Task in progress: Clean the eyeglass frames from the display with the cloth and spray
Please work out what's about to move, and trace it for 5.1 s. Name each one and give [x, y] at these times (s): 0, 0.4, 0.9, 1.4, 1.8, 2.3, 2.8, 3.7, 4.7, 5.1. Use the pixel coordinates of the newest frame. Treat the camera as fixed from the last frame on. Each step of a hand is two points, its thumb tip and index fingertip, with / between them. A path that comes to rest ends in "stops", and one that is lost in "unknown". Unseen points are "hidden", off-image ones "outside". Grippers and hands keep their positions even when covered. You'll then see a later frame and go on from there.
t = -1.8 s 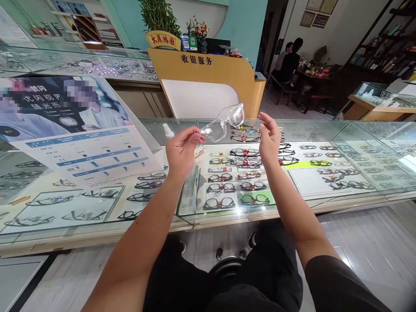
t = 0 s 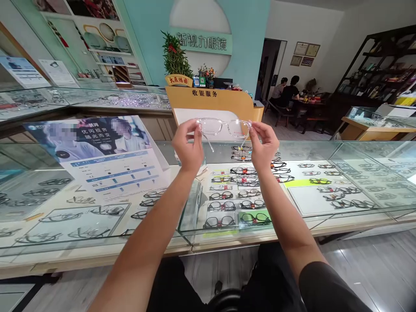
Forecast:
clear-framed eyeglasses: [224, 128] [227, 136] [225, 135] [221, 136] [222, 136] [224, 138] [225, 140] [222, 140] [226, 139] [228, 138]
left hand: [200, 125]/[197, 120] [204, 139]/[203, 135] [216, 148]/[205, 133] [215, 145]/[199, 133] [214, 146]/[199, 134] [218, 147]/[201, 138] [219, 147]/[202, 138] [220, 148]/[199, 134] [219, 147]/[206, 135] [222, 148]/[204, 133]
right hand: [251, 128]/[250, 124] [250, 135]/[249, 133] [245, 144]/[247, 133] [235, 145]/[241, 131] [235, 146]/[242, 132] [238, 146]/[244, 133] [240, 146]/[245, 134] [233, 147]/[238, 137] [232, 147]/[248, 134] [236, 147]/[247, 132]

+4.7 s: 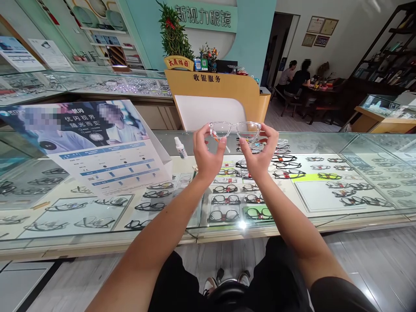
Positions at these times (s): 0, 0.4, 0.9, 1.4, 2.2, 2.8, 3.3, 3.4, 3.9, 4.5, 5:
right hand: [241, 140]/[260, 124] [244, 139]/[258, 122] [242, 140]/[262, 120] [241, 142]/[261, 123] [242, 140]/[254, 129] [241, 142]/[260, 125] [240, 140]/[255, 125] [240, 141]/[254, 125] [239, 141]/[254, 124] [239, 142]/[255, 125] [253, 136]/[255, 124]

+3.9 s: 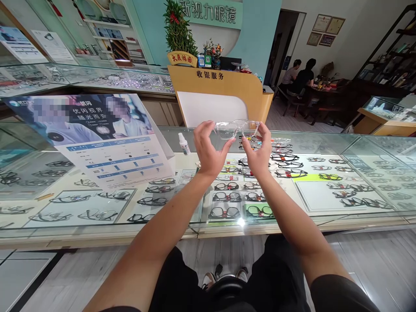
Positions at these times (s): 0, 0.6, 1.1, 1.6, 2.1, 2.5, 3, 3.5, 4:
clear-framed eyeglasses: [238, 129] [237, 130] [234, 129] [237, 131] [236, 131] [238, 132] [235, 135] [235, 137] [235, 131]
left hand: [235, 141]/[214, 123] [232, 138]/[212, 122] [232, 138]/[211, 119] [234, 139]/[214, 122] [234, 138]/[215, 121] [233, 139]/[217, 122] [235, 145]/[226, 123] [241, 148]/[231, 124] [239, 143]/[238, 146]
right hand: [243, 139]/[258, 122] [243, 140]/[260, 123] [257, 134]/[259, 122] [260, 130]/[261, 127] [260, 130]/[260, 128] [261, 132]/[261, 129] [246, 137]/[243, 139] [241, 143]/[240, 145] [242, 139]/[241, 141]

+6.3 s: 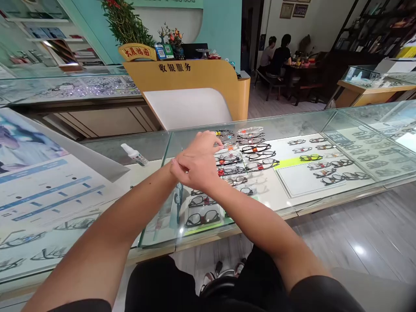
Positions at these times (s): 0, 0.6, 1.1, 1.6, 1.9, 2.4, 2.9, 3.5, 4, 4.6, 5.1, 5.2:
black-framed eyeglasses: [225, 141] [225, 141] [226, 142] [209, 141] [195, 140] [185, 144] [185, 141] [191, 143] [193, 145] [191, 142] [181, 141] [179, 139]
right hand: [167, 161]/[181, 172] [166, 159]/[176, 169] [171, 155]/[183, 169] [184, 146]/[197, 161] [200, 137]/[208, 151] [189, 151]/[193, 154] [207, 139]/[208, 141] [189, 147]/[198, 142] [185, 149]/[197, 152] [199, 148]/[205, 128] [205, 145]/[213, 120] [206, 146]/[215, 121]

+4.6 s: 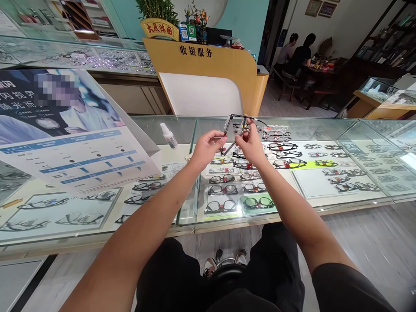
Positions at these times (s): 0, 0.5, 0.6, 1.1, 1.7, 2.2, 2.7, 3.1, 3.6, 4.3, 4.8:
black-framed eyeglasses: [228, 130] [220, 127] [217, 126] [208, 121] [222, 127] [236, 125] [237, 125] [237, 124] [230, 130] [224, 134] [233, 127]
small white spray bottle: [168, 135] [168, 135] [168, 135] [168, 135] [168, 135] [168, 135] [169, 133] [178, 123] [193, 132] [208, 133] [209, 134]
left hand: [230, 138]/[225, 137] [224, 133]/[219, 133] [222, 131]/[217, 131] [214, 124]/[208, 126] [227, 138]/[221, 135] [205, 124]/[190, 117] [178, 137]/[163, 126] [188, 121]/[182, 122] [171, 99]/[196, 136] [207, 120]/[211, 139] [211, 124]/[212, 142]
right hand: [235, 137]/[241, 118] [240, 136]/[251, 111] [241, 136]/[253, 113] [235, 135]/[243, 124] [224, 145]/[218, 135] [230, 138]/[226, 128] [233, 136]/[228, 126] [233, 136]/[228, 129] [230, 143]/[220, 138] [227, 147]/[217, 146] [234, 137]/[223, 133]

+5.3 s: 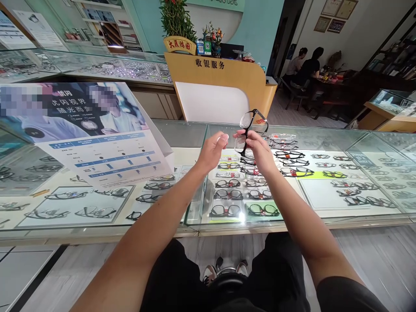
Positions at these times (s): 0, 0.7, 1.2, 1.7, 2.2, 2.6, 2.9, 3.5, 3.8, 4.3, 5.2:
black-framed eyeglasses: [246, 133] [246, 132] [246, 133] [245, 134] [245, 134] [245, 134] [238, 138] [251, 130] [250, 131] [248, 132] [233, 144]
small white spray bottle: [222, 140] hidden hidden [185, 137] stops
beige cleaning cloth: [206, 162] [206, 162] [206, 162] [212, 158] [210, 156] [216, 148] [222, 155] [233, 146] [230, 145] [228, 136] [218, 136]
right hand: [246, 140]/[236, 134] [246, 141]/[237, 135] [245, 141]/[237, 136] [245, 142]/[238, 138] [245, 143]/[237, 139] [244, 143]/[236, 138] [239, 147]/[232, 145] [249, 140]/[243, 136] [248, 141]/[243, 137] [245, 138]/[240, 137] [235, 155]/[229, 157]

